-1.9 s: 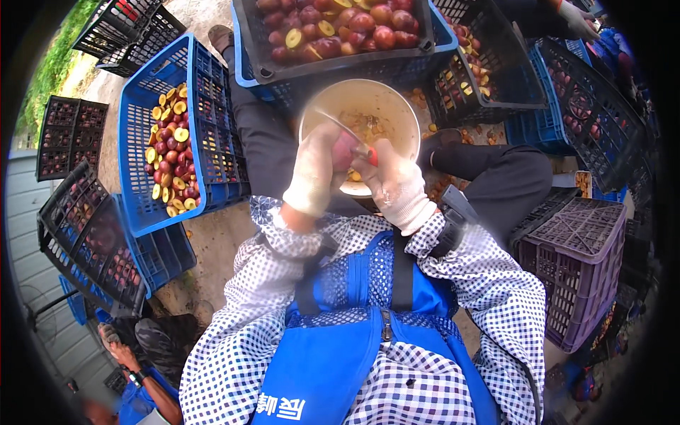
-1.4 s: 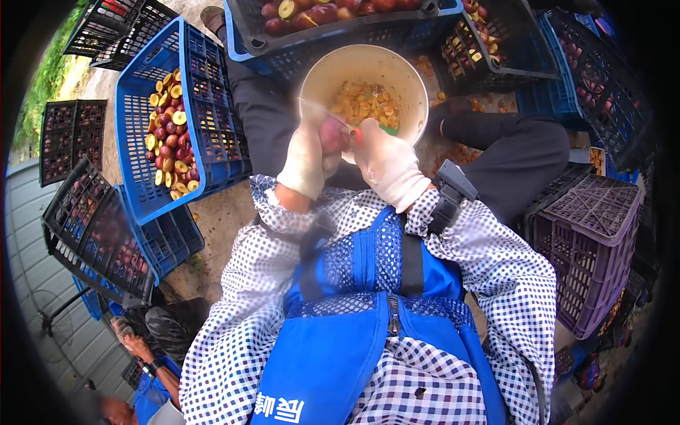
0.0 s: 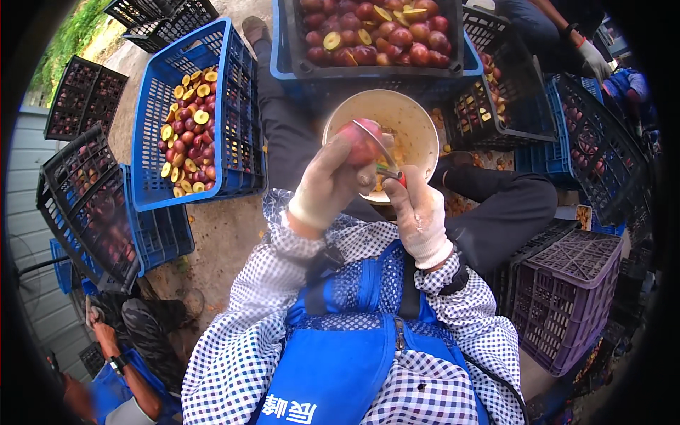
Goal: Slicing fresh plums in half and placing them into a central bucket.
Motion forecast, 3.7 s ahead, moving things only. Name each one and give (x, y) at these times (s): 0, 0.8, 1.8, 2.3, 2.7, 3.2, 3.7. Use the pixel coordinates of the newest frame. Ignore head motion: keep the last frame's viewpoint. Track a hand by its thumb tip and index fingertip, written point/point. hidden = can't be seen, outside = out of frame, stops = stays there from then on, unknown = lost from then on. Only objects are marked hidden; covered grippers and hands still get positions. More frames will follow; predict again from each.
curved knife with red handle: (387, 158) (380, 152) (390, 165) (431, 103) (426, 107) (416, 109) (400, 116)
red plum: (361, 142) (367, 138) (368, 144) (376, 127) (400, 143) (387, 148) (376, 158)
left hand: (336, 131)/(371, 126) (390, 158)/(386, 133) (387, 166)/(377, 134) (372, 129)/(388, 99) (414, 154)/(395, 109) (369, 116)/(401, 133) (383, 146)/(396, 143)
right hand: (387, 183)/(394, 185) (377, 173)/(376, 148) (385, 183)/(382, 171) (419, 119)/(406, 117) (403, 120)/(406, 112) (398, 112)/(404, 115) (380, 125)/(384, 125)

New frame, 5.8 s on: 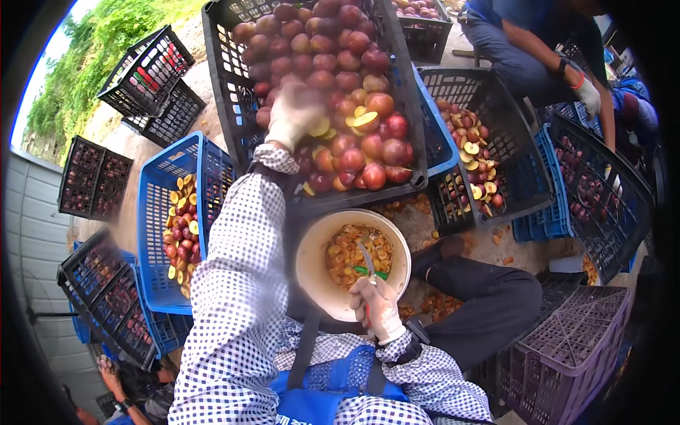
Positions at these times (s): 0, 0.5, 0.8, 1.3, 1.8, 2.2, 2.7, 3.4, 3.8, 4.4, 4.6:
curved knife with red handle: (371, 272) (391, 258) (355, 295) (412, 253) (378, 286) (343, 285) (334, 272) (328, 293) (331, 294) (327, 291) (338, 290)
purple-red plum: hidden (347, 273) (338, 276) (322, 293) (322, 283) (326, 283) (320, 282) (314, 274) (311, 277) (307, 294) (320, 286)
left hand: (325, 114)/(314, 90) (347, 283)/(359, 230) (333, 270)/(349, 257) (299, 279)/(327, 271) (300, 275)/(332, 264) (309, 280)/(336, 265) (317, 284)/(326, 264) (285, 266)/(321, 257) (286, 270)/(318, 259) (296, 302)/(325, 278) (328, 304)/(323, 265)
right hand: (366, 281)/(360, 286) (361, 285)/(362, 261) (346, 297)/(359, 291) (398, 272)/(410, 262) (370, 311)/(368, 312) (338, 307)/(347, 304) (330, 301)/(338, 292) (327, 311)/(337, 301) (327, 310)/(342, 308) (325, 313)/(324, 291) (331, 317)/(331, 294)

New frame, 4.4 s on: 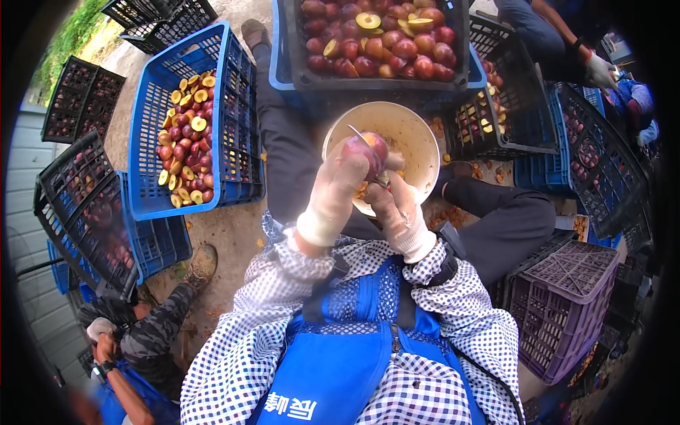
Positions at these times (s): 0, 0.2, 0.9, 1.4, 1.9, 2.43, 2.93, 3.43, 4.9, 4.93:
curved knife with red handle: (375, 164) (387, 163) (389, 172) (381, 182) (408, 117) (429, 116) (389, 137) (391, 138) (418, 168) (418, 167)
purple-red plum: (364, 154) (371, 154) (369, 161) (350, 175) (388, 173) (391, 158) hidden hidden hidden hidden
left hand: (359, 155)/(379, 144) (383, 170)/(373, 135) (380, 184)/(372, 142) (358, 198)/(357, 160) (379, 200)/(391, 143) (403, 167)/(391, 137) (366, 129)/(387, 140) (365, 133)/(382, 139) (360, 29)/(350, 19) (353, 24)/(344, 15)
right hand: (371, 187)/(370, 165) (377, 194)/(376, 170) (384, 192)/(376, 173) (396, 217)/(386, 196) (402, 146)/(400, 142) (400, 132)/(405, 131) (381, 140)/(397, 148) (383, 130)/(392, 141) (411, 161)/(408, 171) (412, 161)/(408, 172)

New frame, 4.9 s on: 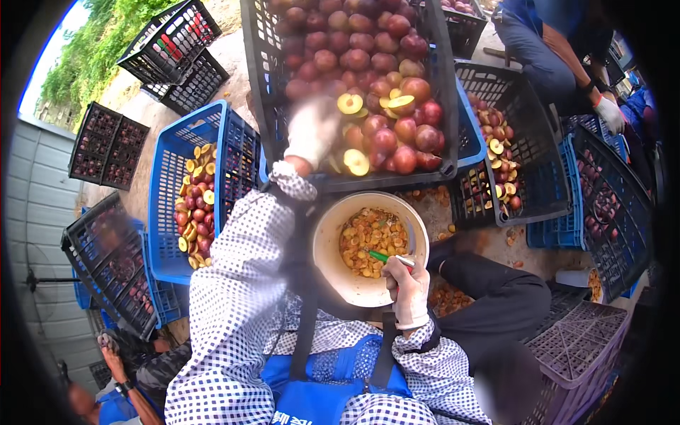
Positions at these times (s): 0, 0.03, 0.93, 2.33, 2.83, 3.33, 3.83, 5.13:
curved knife with red handle: (401, 262) (401, 261) (418, 255) (347, 279) (357, 273) (350, 275) (348, 269) hidden
red plum: hidden hidden (331, 228) (335, 283) (345, 288) (326, 254) (334, 269) (347, 272)
left hand: (343, 114)/(335, 100) (337, 107)/(330, 95) (292, 201)/(345, 200) (329, 259)/(349, 268) (354, 283)/(359, 277) (304, 241)/(337, 231) (317, 263)/(343, 245) (360, 287)/(360, 259)
right hand: (393, 257)/(391, 265) (393, 257)/(392, 265) (410, 275)/(397, 267) (346, 302)/(341, 297) (352, 289)/(358, 290) (349, 293)/(352, 296) (342, 287)/(348, 278) (362, 281)/(352, 262)

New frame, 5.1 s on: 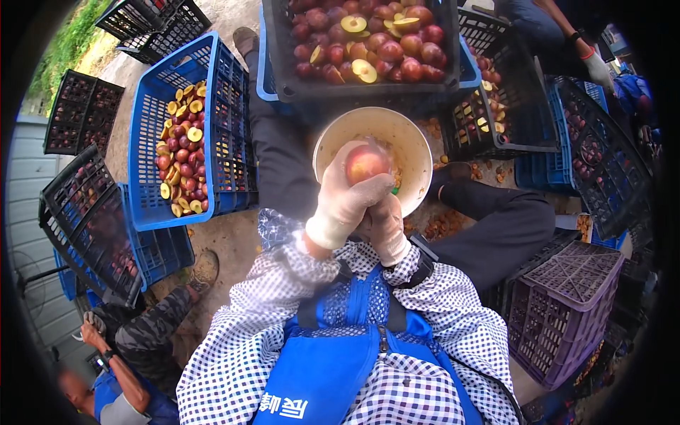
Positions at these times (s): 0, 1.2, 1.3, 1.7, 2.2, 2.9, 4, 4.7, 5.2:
curved knife with red handle: hidden (399, 190) (401, 193) (442, 154) (415, 123) (441, 129) (389, 159) (408, 163) (382, 166)
red plum: (367, 167) (356, 174) (360, 173) (368, 169) (372, 176) (377, 184) (268, 163) hidden hidden
left hand: (386, 177)/(376, 156) (364, 189)/(361, 152) (370, 189)/(368, 150) (353, 159)/(377, 147) (379, 157)/(385, 138) (365, 151)/(398, 167) (267, 158)/(269, 147) (360, 28)/(355, 18) (318, 18)/(315, 17)
right hand: (377, 185)/(364, 167) (403, 223)/(402, 207) (404, 216)/(400, 212) (432, 169)/(420, 172) (387, 129)/(387, 135) (414, 135)/(407, 128) (367, 178)/(368, 164) (390, 175)/(388, 173) (378, 177)/(381, 182)

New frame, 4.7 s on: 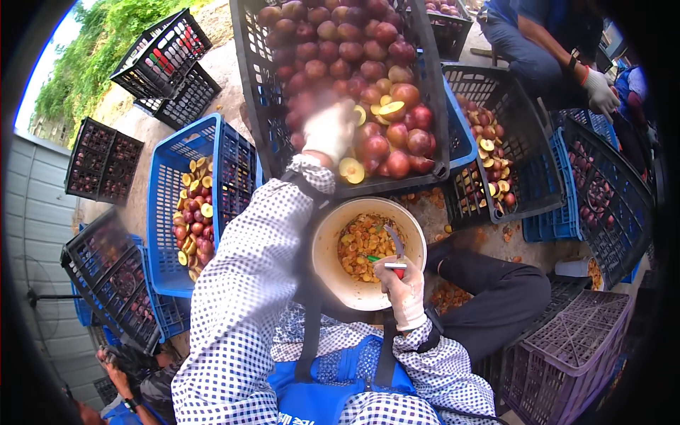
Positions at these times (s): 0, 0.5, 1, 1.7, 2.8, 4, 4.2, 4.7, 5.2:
curved knife with red handle: (397, 255) (374, 256) (390, 254) (351, 275) (351, 286) (347, 275) (353, 274) (389, 285) (366, 233)
red plum: hidden hidden (322, 240) (345, 282) (324, 279) (327, 274) (335, 273) (306, 273) (339, 283)
left hand: (347, 114)/(343, 101) (307, 104)/(306, 100) (292, 211)/(339, 215) (343, 269)/(353, 274) (313, 292)/(343, 248) (343, 289)/(337, 258) (348, 297)/(351, 263) (325, 297)/(327, 264) (349, 297)/(344, 253)
right hand: (379, 269)/(378, 265) (369, 269)/(373, 270) (386, 274)/(377, 269) (350, 296)/(365, 289) (349, 303)/(359, 300) (338, 311)/(334, 289) (349, 302)/(340, 282) (400, 300)/(394, 296) (337, 268)/(342, 254)

